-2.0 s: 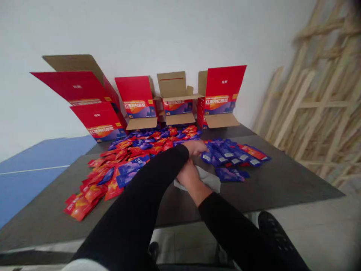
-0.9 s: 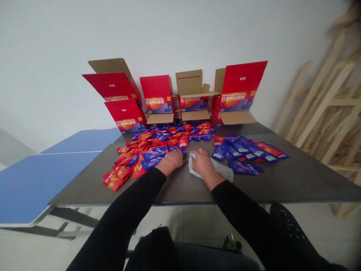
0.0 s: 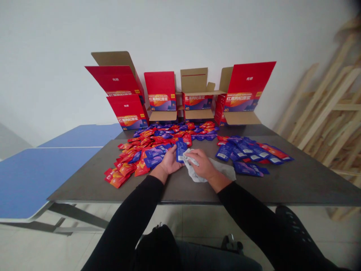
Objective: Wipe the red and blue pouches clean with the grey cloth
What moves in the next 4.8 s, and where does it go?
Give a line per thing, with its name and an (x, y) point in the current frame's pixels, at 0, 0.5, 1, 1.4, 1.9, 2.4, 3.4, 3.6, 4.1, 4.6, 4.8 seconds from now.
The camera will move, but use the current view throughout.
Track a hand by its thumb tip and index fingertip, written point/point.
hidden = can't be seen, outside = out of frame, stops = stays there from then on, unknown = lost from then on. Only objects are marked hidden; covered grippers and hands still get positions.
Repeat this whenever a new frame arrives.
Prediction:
grey cloth: (202, 171) (199, 173) (206, 167) (204, 168) (197, 174) (206, 166) (204, 169) (209, 167) (203, 168) (197, 175) (199, 173)
blue pouch: (182, 151) (186, 154) (186, 159) (182, 153) (185, 152) (187, 159) (186, 157) (188, 160) (177, 151) (185, 152) (183, 162)
left hand: (179, 146)/(188, 148) (186, 150)/(192, 156) (188, 151)/(193, 158) (181, 145)/(190, 152) (185, 147)/(189, 157) (189, 150)/(192, 159) (187, 154)/(190, 146) (188, 156)/(191, 149) (173, 142)/(183, 148) (182, 145)/(193, 151) (183, 146)/(195, 152)
right hand: (190, 161)/(184, 156) (188, 165)/(180, 160) (197, 153)/(193, 146) (196, 154)/(192, 146) (187, 167)/(178, 162) (198, 152)/(194, 145) (197, 158)/(189, 151) (202, 154)/(195, 147) (197, 154)/(192, 148) (188, 168)/(177, 165) (191, 164)/(180, 158)

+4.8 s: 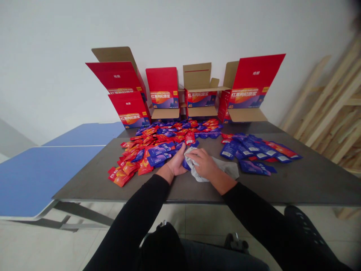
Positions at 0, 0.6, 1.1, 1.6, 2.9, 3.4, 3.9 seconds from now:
grey cloth: (203, 171) (212, 165) (203, 171) (206, 169) (227, 168) (233, 169) (225, 168)
blue pouch: (187, 160) (191, 159) (184, 151) (188, 158) (227, 139) (229, 144) (231, 149)
left hand: (187, 144)/(199, 150) (196, 160)/(199, 153) (184, 145)/(191, 145) (188, 149)/(194, 150) (231, 136)/(231, 136) unknown
right hand: (195, 162)/(184, 156) (203, 150)/(198, 143) (193, 162)/(185, 159) (197, 158)/(188, 154) (201, 154)/(197, 146) (207, 164)/(203, 157) (202, 156)/(197, 152)

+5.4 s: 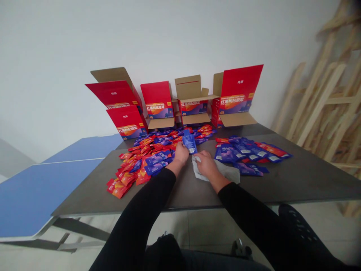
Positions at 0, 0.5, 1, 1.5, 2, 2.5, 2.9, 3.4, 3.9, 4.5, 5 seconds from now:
grey cloth: (210, 172) (208, 171) (202, 176) (203, 177) (210, 170) (199, 179) (200, 178) (207, 170) (210, 168) (200, 180) (204, 173)
blue pouch: (190, 141) (181, 152) (183, 154) (186, 157) (189, 166) (183, 159) (185, 165) (188, 166) (182, 158) (183, 161) (187, 172)
left hand: (186, 145)/(187, 144) (179, 151)/(180, 153) (181, 152)/(181, 150) (185, 155)/(187, 154) (190, 160)/(193, 159) (180, 152)/(190, 155) (187, 155)/(191, 160) (190, 157)/(194, 162) (181, 156)/(184, 154) (180, 151)/(187, 153) (188, 156)/(195, 161)
right hand: (198, 160)/(193, 156) (198, 157)/(194, 153) (191, 167)/(186, 162) (191, 169)/(184, 167) (200, 156)/(195, 151) (188, 172)/(181, 168) (189, 170)/(180, 167) (198, 157)/(193, 151) (201, 153)/(199, 149) (189, 173)/(181, 171) (194, 163)/(188, 158)

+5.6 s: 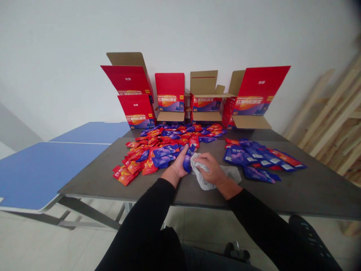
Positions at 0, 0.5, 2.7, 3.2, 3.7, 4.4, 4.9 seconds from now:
grey cloth: (208, 177) (207, 177) (229, 175) (223, 173) (218, 170) (207, 178) (211, 174)
blue pouch: (189, 158) (191, 165) (235, 153) stops
red pouch: (194, 142) (194, 142) (194, 142) (194, 140) (193, 139) (188, 151) (195, 157)
left hand: (188, 145)/(196, 151) (197, 150)/(199, 157) (229, 137)/(224, 136) unknown
right hand: (198, 166)/(193, 161) (197, 166)/(190, 161) (204, 157)/(200, 153) (205, 158)/(201, 154) (206, 157)/(202, 152) (195, 168)/(188, 164) (200, 162)/(193, 156)

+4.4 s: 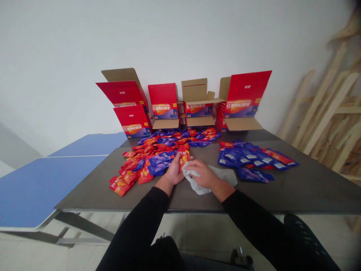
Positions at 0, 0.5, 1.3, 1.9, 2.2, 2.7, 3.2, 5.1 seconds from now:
grey cloth: (202, 182) (207, 178) (206, 176) (204, 178) (209, 174) (210, 172) (202, 182) (205, 176)
red pouch: (183, 157) (190, 163) (185, 160) (188, 169) (190, 168) (184, 159) (186, 159) (187, 169)
left hand: (182, 154)/(193, 157) (187, 155)/(199, 158) (182, 152)/(191, 158) (192, 160)/(194, 167) (192, 160)/(196, 167) (183, 154)/(186, 155) (183, 153)/(194, 157) (194, 159)/(195, 165)
right hand: (190, 174)/(183, 170) (195, 167)/(188, 161) (198, 163)/(193, 157) (195, 167)/(188, 161) (201, 159)/(197, 152) (203, 157)/(200, 152) (191, 174)/(184, 172) (196, 163)/(191, 156)

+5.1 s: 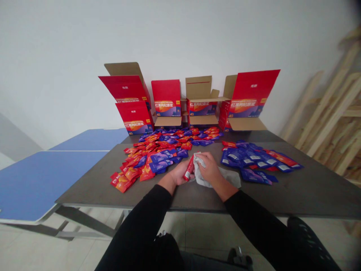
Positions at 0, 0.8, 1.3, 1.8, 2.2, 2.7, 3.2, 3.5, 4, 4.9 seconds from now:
grey cloth: (208, 175) hidden hidden (223, 176) (216, 174) (216, 175) (215, 174) (211, 174) (203, 181) (213, 172)
red pouch: (190, 168) (212, 152) (233, 163) (252, 173) stops
red pouch: (187, 146) (187, 146) (187, 146) (187, 146) (189, 144) (191, 146) (188, 140) (189, 154) (190, 154) (194, 167)
left hand: (196, 158)/(198, 164) (223, 148)/(225, 146) unknown

